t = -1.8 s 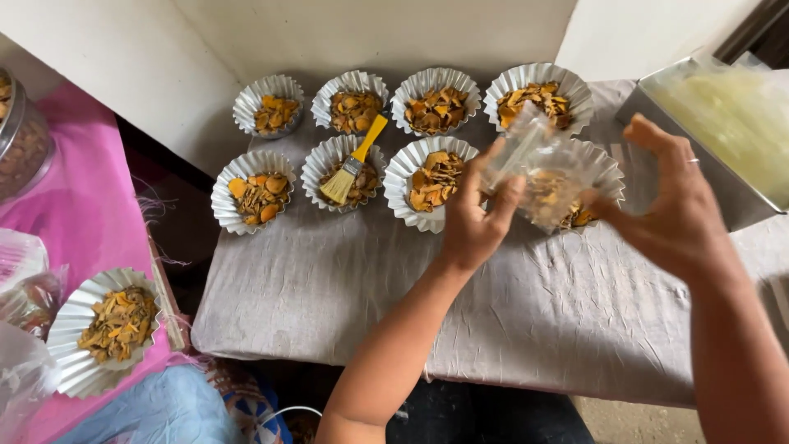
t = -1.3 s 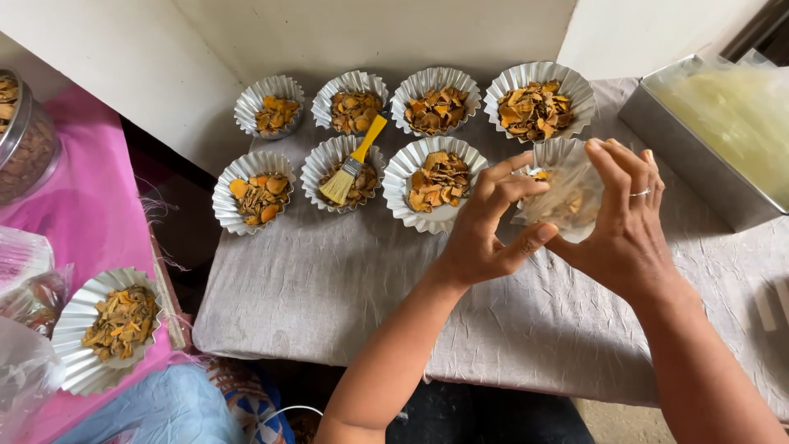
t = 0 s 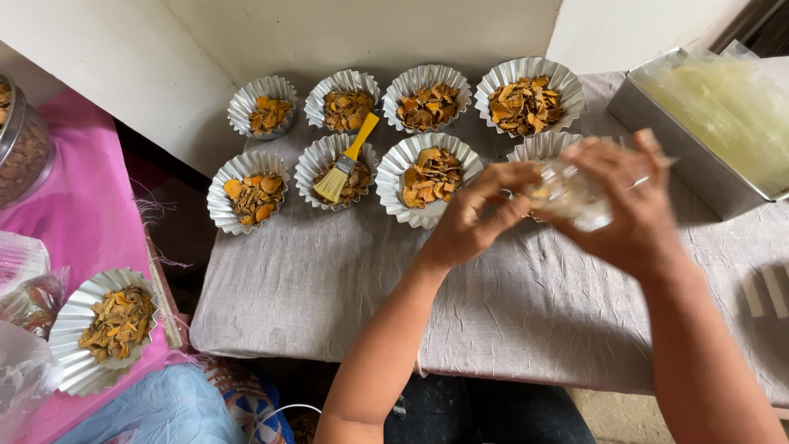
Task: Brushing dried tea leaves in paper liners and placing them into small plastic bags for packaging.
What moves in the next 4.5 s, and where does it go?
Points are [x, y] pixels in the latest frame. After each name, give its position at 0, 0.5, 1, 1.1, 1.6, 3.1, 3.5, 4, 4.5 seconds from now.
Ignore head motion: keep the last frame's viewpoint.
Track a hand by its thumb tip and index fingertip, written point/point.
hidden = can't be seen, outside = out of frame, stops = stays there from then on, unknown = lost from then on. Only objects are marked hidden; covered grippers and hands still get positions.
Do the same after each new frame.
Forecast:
small clear plastic bag: [570, 191] [633, 169] [602, 188] [600, 188] [589, 195] [561, 213] [567, 206] [608, 175] [586, 195]
fluted metal tin: [551, 166] [548, 199] [544, 220] [541, 220] [529, 233] [526, 241] stops
bunch of dried orange-brown slices: [551, 202] [551, 202] [544, 234] [546, 236] [531, 242] [532, 198] [536, 212] [522, 252] [528, 240]
left hand: [526, 209]/[535, 179] [513, 244]/[518, 232] [523, 244]/[523, 216] [533, 255]/[533, 209] [515, 264]/[526, 218] [532, 208]/[532, 187] [543, 208]/[542, 200] [523, 235]/[527, 207] [510, 256]/[515, 230]
right hand: [545, 214]/[575, 157] [607, 204]/[629, 126] [584, 224]/[588, 149] [582, 224]/[586, 149] [576, 230]/[575, 158] [545, 245]/[546, 165] [549, 242]/[556, 160] [596, 214]/[604, 144] [572, 232]/[579, 159]

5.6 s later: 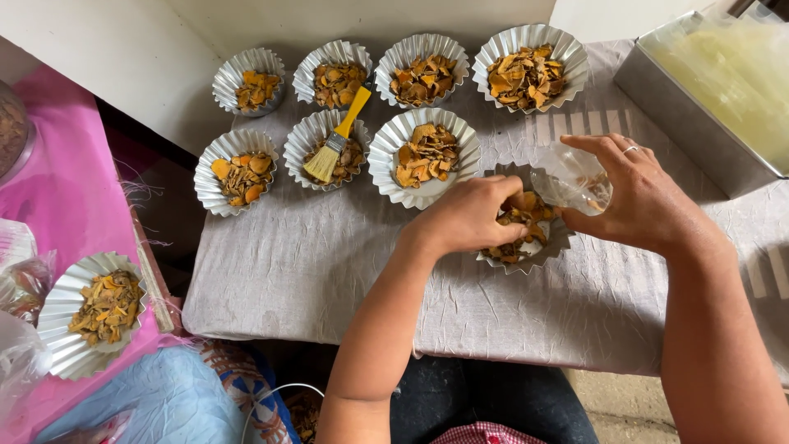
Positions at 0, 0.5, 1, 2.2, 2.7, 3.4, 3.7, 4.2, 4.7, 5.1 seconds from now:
small clear plastic bag: [576, 180] [567, 194] [571, 190] [619, 138] [605, 153] [599, 160] [596, 163] [585, 168] [577, 182] [566, 185]
bunch of dried orange-brown slices: [520, 216] [517, 193] [531, 177] [515, 234] [522, 237] [523, 229] [527, 226] [532, 225] [522, 202] [521, 182]
left hand: [520, 236]/[514, 217] [520, 211]/[514, 192] [543, 195]/[527, 167] [525, 180]/[531, 169] [492, 219]/[526, 218] [500, 251]/[514, 226] [519, 248]/[519, 211] [522, 238]/[531, 209] [522, 219]/[529, 199] [528, 199]/[532, 170]
right hand: [565, 222]/[564, 142] [553, 231]/[547, 148] [548, 228]/[550, 143] [593, 183]/[633, 103] [584, 192]/[616, 111] [580, 199]/[601, 115] [579, 202]/[596, 115] [572, 208]/[584, 121] [569, 227]/[572, 137] [554, 230]/[556, 140]

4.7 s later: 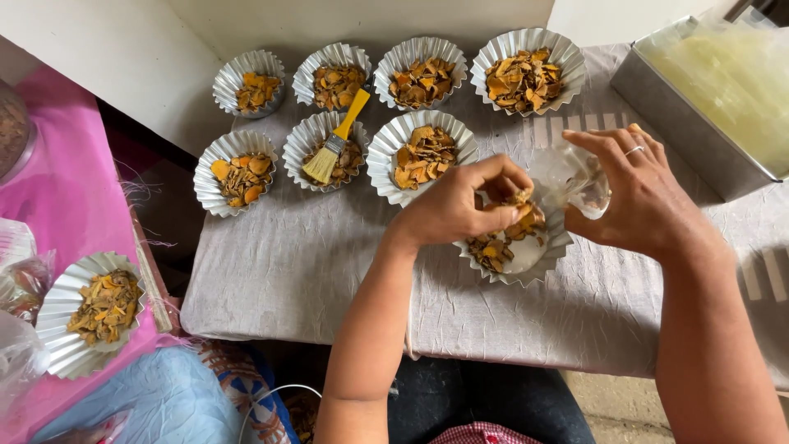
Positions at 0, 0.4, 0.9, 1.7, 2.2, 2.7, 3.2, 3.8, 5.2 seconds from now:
small clear plastic bag: [573, 181] [563, 185] [557, 197] [560, 183] [566, 181] [565, 182] [550, 182] [541, 139] [559, 147]
bunch of dried orange-brown slices: [518, 201] [517, 181] [518, 194] [522, 185] [534, 180] [491, 255] stops
left hand: [518, 218]/[525, 198] [524, 197]/[529, 170] [524, 198]/[510, 176] [538, 183]/[536, 143] [542, 192]/[538, 161] [537, 190]/[544, 174] [552, 208]/[552, 178] [517, 169]/[520, 150] [510, 168]/[506, 157]
right hand: [565, 226]/[568, 137] [550, 229]/[552, 140] [546, 228]/[545, 146] [548, 226]/[554, 141] [553, 221]/[563, 134] [550, 221]/[561, 133] [542, 220]/[556, 139] [606, 143]/[606, 141] [622, 137]/[635, 145]

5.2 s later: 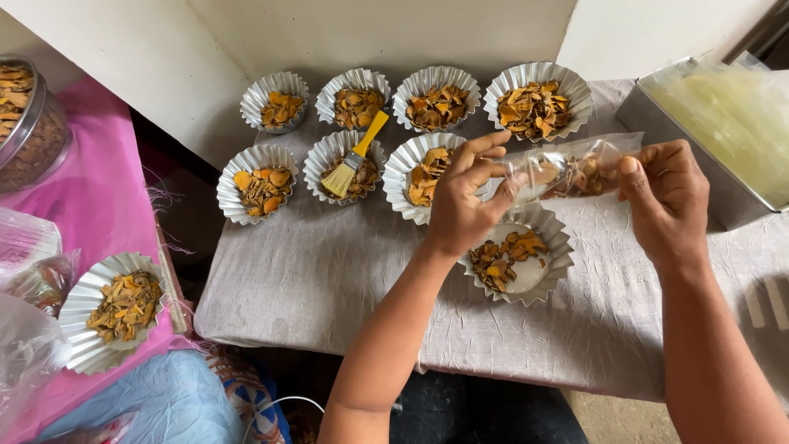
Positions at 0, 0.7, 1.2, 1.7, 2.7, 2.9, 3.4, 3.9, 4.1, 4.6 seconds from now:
small clear plastic bag: [567, 169] [556, 177] [556, 198] [562, 215] [571, 205] [567, 205] [563, 213] [562, 210] [564, 214] [565, 217]
bunch of dried orange-brown slices: [505, 258] [505, 258] [505, 258] [505, 258] [524, 241] [525, 242] [525, 248] [520, 198] [525, 204] [544, 214]
left hand: [520, 186]/[516, 177] [503, 185]/[511, 181] [524, 205]/[537, 201] [537, 225]/[546, 231] [498, 251]/[510, 231] [485, 272]/[501, 252] [504, 250]/[511, 237] [536, 205]/[529, 196] [546, 210]/[534, 193] [537, 223]/[545, 175]
right hand: [626, 162]/[638, 170] [617, 167]/[613, 175] [533, 240]/[579, 154] [534, 248]/[565, 168] [558, 236]/[567, 159] [555, 237]/[562, 162] [556, 247]/[552, 166] stops

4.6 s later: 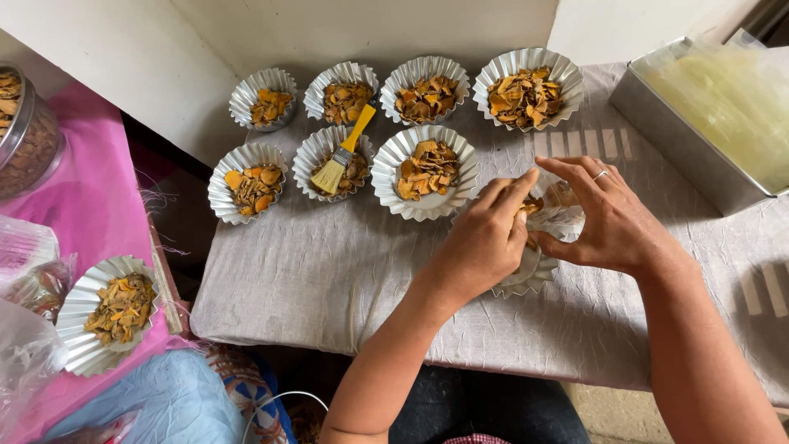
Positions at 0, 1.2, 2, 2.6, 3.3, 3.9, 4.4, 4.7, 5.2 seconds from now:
small clear plastic bag: [555, 207] [598, 158] [580, 166] [573, 170] [563, 186] [559, 198] [559, 194] [559, 191] [564, 185]
bunch of dried orange-brown slices: [529, 206] [514, 246] [503, 249] [496, 251] [497, 240] [529, 189] [545, 191] [554, 191] [554, 186]
left hand: [524, 215]/[532, 165] [507, 224]/[514, 199] [500, 261]/[503, 237] [480, 267]/[490, 244] [489, 254]/[501, 240] [538, 204]/[536, 166] [535, 190]/[547, 167] [572, 244]/[551, 184] [565, 220]/[556, 175]
right hand: [541, 240]/[540, 160] [577, 193]/[608, 129] [562, 201]/[589, 132] [560, 207]/[581, 139] [555, 226]/[569, 140] [547, 242]/[555, 152] [546, 234]/[562, 146] [551, 245]/[573, 149] [547, 222]/[583, 137]

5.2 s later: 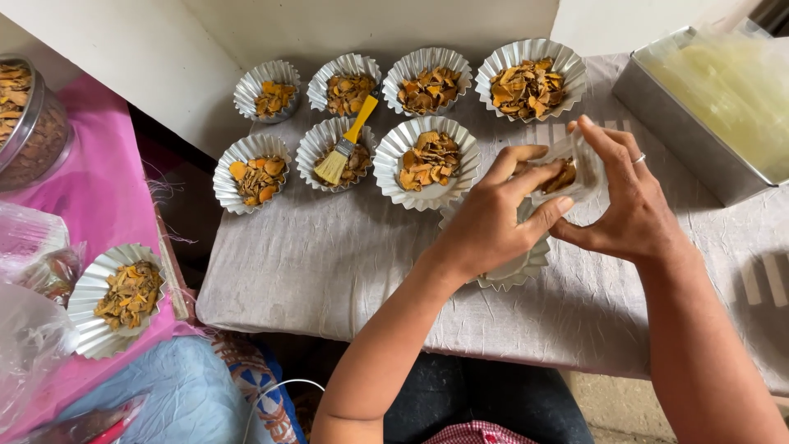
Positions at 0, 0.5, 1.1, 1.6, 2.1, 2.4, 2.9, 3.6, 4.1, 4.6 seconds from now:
small clear plastic bag: [567, 175] [604, 140] [588, 142] [590, 145] [605, 137] [598, 146] [595, 144] [590, 147] [583, 153] [581, 162]
fluted metal tin: [501, 244] [501, 244] [497, 234] [503, 225] [521, 214] stops
bunch of dried orange-brown slices: [557, 176] [597, 139] [582, 139] [581, 141] [598, 133] [589, 140] [588, 137] [582, 142] [575, 149] [568, 154]
left hand: [567, 209]/[559, 164] [517, 207]/[519, 177] [459, 253]/[452, 226] [462, 229]/[461, 215] [513, 235]/[529, 222] [524, 237]/[519, 237] [504, 224]/[518, 218] [515, 228]/[522, 229] [516, 219]/[523, 217] [564, 139]/[564, 142]
right hand: [550, 213]/[587, 126] [576, 177]/[617, 110] [567, 179]/[637, 85] [567, 180]/[632, 84] [583, 168]/[654, 76] [574, 175]/[636, 82] [572, 178]/[634, 84] [567, 184]/[624, 88] [565, 192]/[598, 107] [566, 200]/[582, 116]

